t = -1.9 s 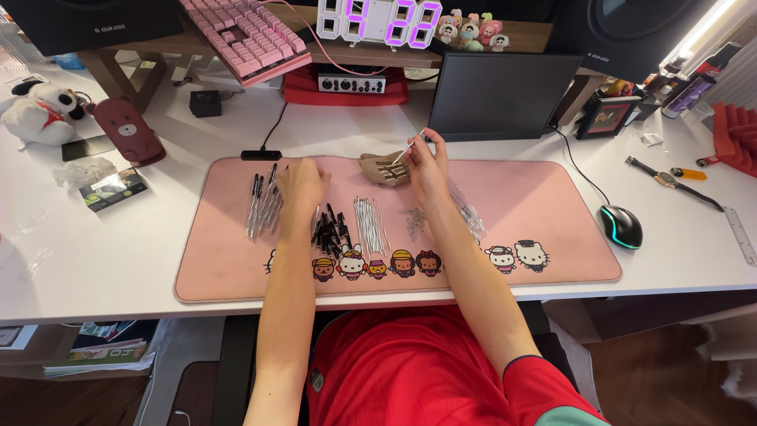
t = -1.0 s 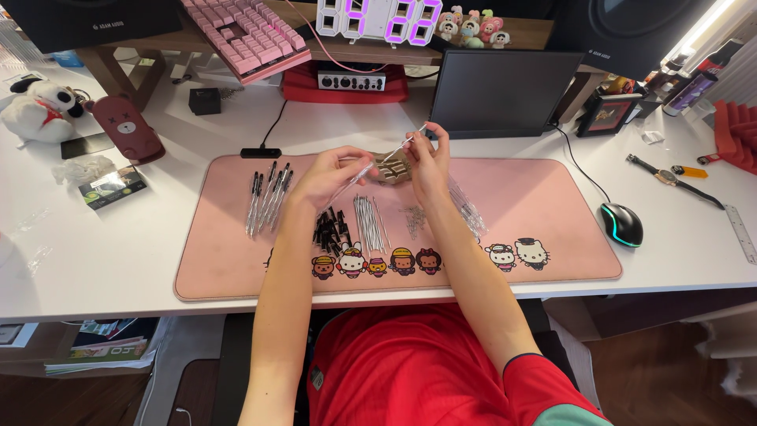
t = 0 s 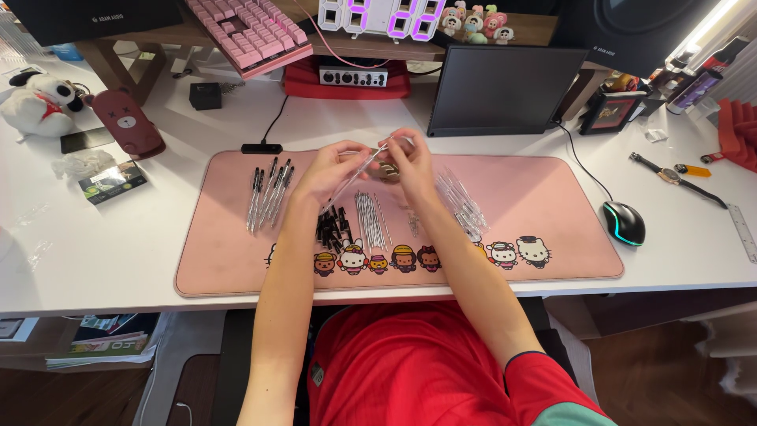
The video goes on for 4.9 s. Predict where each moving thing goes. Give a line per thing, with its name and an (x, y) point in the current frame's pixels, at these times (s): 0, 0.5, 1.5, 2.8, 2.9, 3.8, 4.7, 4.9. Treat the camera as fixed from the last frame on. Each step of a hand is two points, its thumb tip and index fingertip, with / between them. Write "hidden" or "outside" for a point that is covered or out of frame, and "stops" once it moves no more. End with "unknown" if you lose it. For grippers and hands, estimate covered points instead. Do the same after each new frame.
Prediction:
clear pen barrel: (350, 181) (348, 181) hidden hidden hidden hidden (313, 191) (313, 191)
white ink refill: (362, 168) (351, 178) hidden hidden hidden hidden hidden hidden
black pen top with clip: hidden hidden hidden (348, 189) (354, 174) (359, 136) (370, 152) (370, 152)
brown patterned cloth: (386, 169) (386, 169) (386, 169) (386, 169) (386, 169) (369, 154) (383, 149) (382, 149)
left hand: (369, 155)/(373, 151) (367, 151)/(367, 147) (323, 156)/(317, 152) (318, 172)/(314, 170) (324, 166)/(317, 167) (352, 147)/(355, 151) (369, 157)/(370, 157) (371, 156)/(371, 155)
right hand: (390, 141)/(394, 134) (373, 155)/(369, 154) (363, 164)/(362, 160) (342, 179)/(350, 177) (353, 160)/(356, 160) (369, 165)/(373, 158) (384, 138)/(377, 142) (386, 135)/(378, 141)

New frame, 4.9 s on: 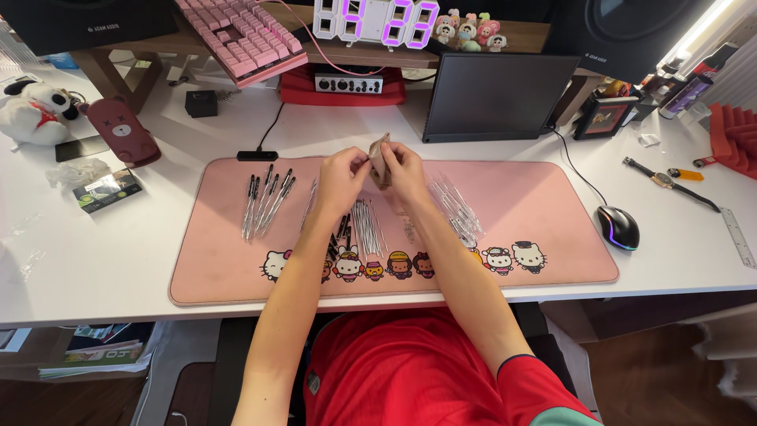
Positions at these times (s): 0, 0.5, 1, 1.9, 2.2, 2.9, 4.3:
black pen top with clip: (368, 160) (363, 149) (370, 147) (366, 143) (367, 143) (362, 151) hidden
left hand: (369, 164)/(369, 162) (362, 152)/(363, 149) (369, 144)/(370, 144) (371, 145)/(367, 139) (365, 142)/(364, 137) (373, 151)/(368, 147) (374, 155)/(375, 165)

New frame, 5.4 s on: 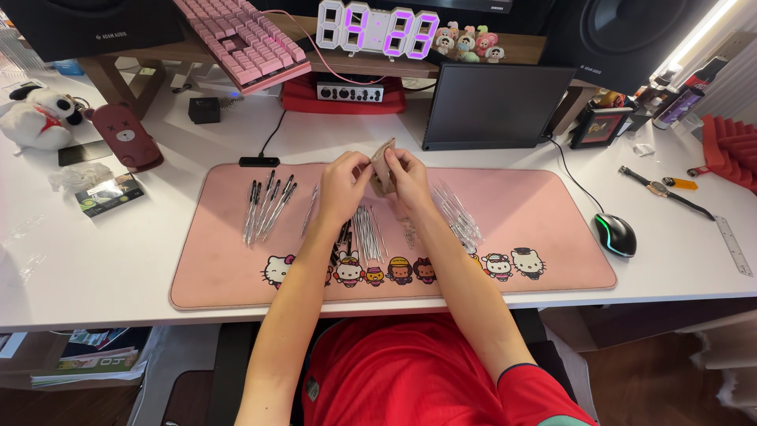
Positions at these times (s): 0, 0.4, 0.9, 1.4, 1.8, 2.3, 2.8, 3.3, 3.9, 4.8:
black pen top with clip: hidden hidden hidden (352, 154) (342, 150) (365, 160) (367, 160) (366, 163) (367, 163) (357, 142)
left hand: (370, 165)/(370, 168) (371, 163)/(373, 169) (367, 160)/(373, 167) (363, 152)/(361, 151) (340, 143)/(344, 146) (372, 162)/(373, 160) (371, 161)/(370, 166) (369, 168)/(371, 166) (370, 170)/(373, 167) (352, 154)/(348, 153)
right hand: (386, 148)/(383, 158) (387, 148)/(383, 157) (383, 151)/(381, 157) (371, 162)/(371, 164) (372, 161)/(373, 161) (380, 151)/(377, 154) (380, 154)/(374, 157) (382, 152)/(376, 155) (383, 152)/(382, 157) (379, 165)/(383, 157)

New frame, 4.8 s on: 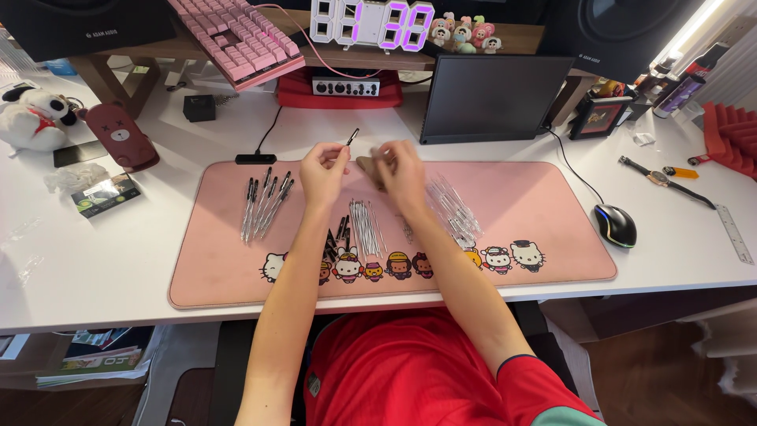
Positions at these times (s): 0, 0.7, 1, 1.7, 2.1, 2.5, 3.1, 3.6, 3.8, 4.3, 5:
clear pen barrel: hidden hidden hidden hidden hidden (342, 190) (348, 191) (346, 193) (343, 193) (350, 188) (359, 179)
black pen top with clip: (352, 137) (379, 147) (391, 146) (377, 148) (373, 152) (379, 147) (380, 153) (370, 161) (368, 161) (367, 159) (376, 146)
left hand: (348, 150)/(344, 148) (366, 158)/(370, 158) (326, 154)/(328, 154) (325, 169)/(321, 166) (334, 150)/(331, 145) (365, 161)/(362, 151) (370, 166)/(367, 156) (369, 161)/(365, 155) (368, 160)/(363, 154) (370, 154)/(367, 152) (368, 166)/(368, 164)
right hand: (376, 160)/(380, 152) (374, 152)/(373, 153) (389, 145)/(388, 150) (384, 150)/(386, 147) (386, 148)/(381, 140) (391, 143)/(391, 138) (388, 143)/(388, 140) (371, 152)/(370, 151) (373, 152)/(370, 152) (372, 153)/(371, 147) (368, 158)/(378, 135)

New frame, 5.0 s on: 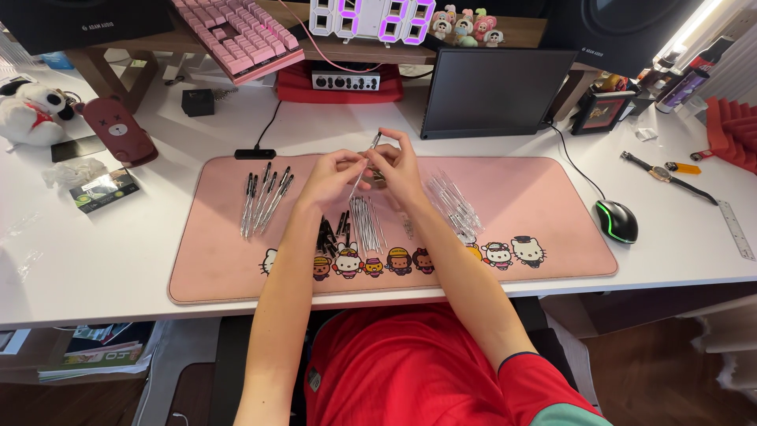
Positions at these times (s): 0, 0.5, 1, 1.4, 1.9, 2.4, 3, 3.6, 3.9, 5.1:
clear pen barrel: (360, 175) (361, 177) (360, 174) (360, 174) (360, 174) (366, 166) (378, 147) (357, 132) (339, 132) (369, 132)
black pen top with clip: (376, 141) (377, 143) (376, 141) (376, 141) (379, 142) (387, 139) (409, 134) (392, 147) (368, 151) (339, 128)
left hand: (368, 162)/(368, 160) (370, 164)/(369, 162) (368, 160)/(366, 159) (369, 161)/(367, 158) (370, 161)/(368, 159) (358, 143)/(369, 157) (297, 128)/(361, 142) (334, 130)/(339, 126) (353, 140)/(352, 135) (319, 122)/(343, 129)
right hand: (368, 153)/(378, 130) (371, 153)/(378, 137) (370, 152)/(382, 125) (370, 151)/(383, 126) (373, 151)/(383, 134) (382, 144)/(396, 125) (402, 134)/(419, 126) (382, 140)/(388, 145) (369, 148)/(374, 154) (398, 131)/(392, 130)

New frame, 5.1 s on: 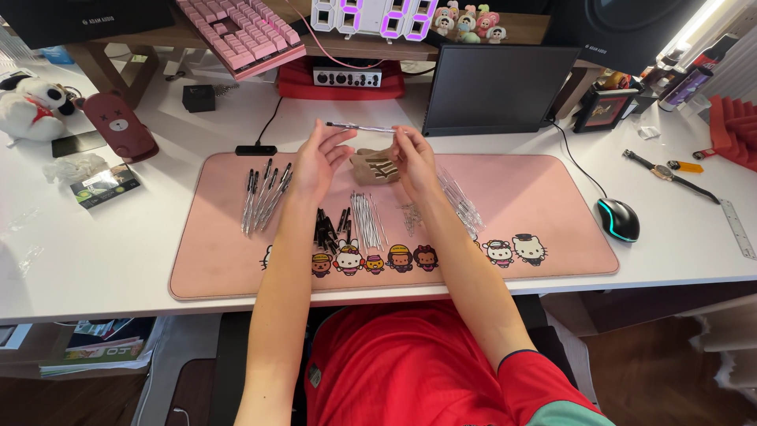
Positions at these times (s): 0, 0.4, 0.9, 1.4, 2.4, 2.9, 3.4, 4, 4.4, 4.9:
clear pen barrel: (370, 129) (352, 144) (368, 149) (342, 132) (368, 155) (282, 150) hidden hidden hidden hidden
black pen top with clip: (339, 125) (325, 113) (394, 136) (371, 145) (391, 136) hidden hidden hidden hidden hidden
clear pen barrel: hidden hidden hidden hidden hidden hidden hidden hidden (448, 139) (374, 109)
left hand: (319, 119)/(344, 126) (343, 129)/(348, 128) (350, 140)/(363, 147) (354, 139)/(354, 133) (372, 155)/(375, 145) (273, 170)/(273, 168) (262, 193)/(261, 189) (278, 176)/(267, 174) (332, 141)/(326, 143) (368, 135)/(365, 131)
right hand: (399, 129)/(393, 127) (370, 149)/(364, 153) (388, 135)/(382, 139) (371, 148)/(369, 144) (385, 138)/(391, 121) (447, 173)/(457, 169) (460, 190)/(468, 191) (460, 193)/(465, 196) (455, 159)/(459, 156) (372, 131)/(383, 122)

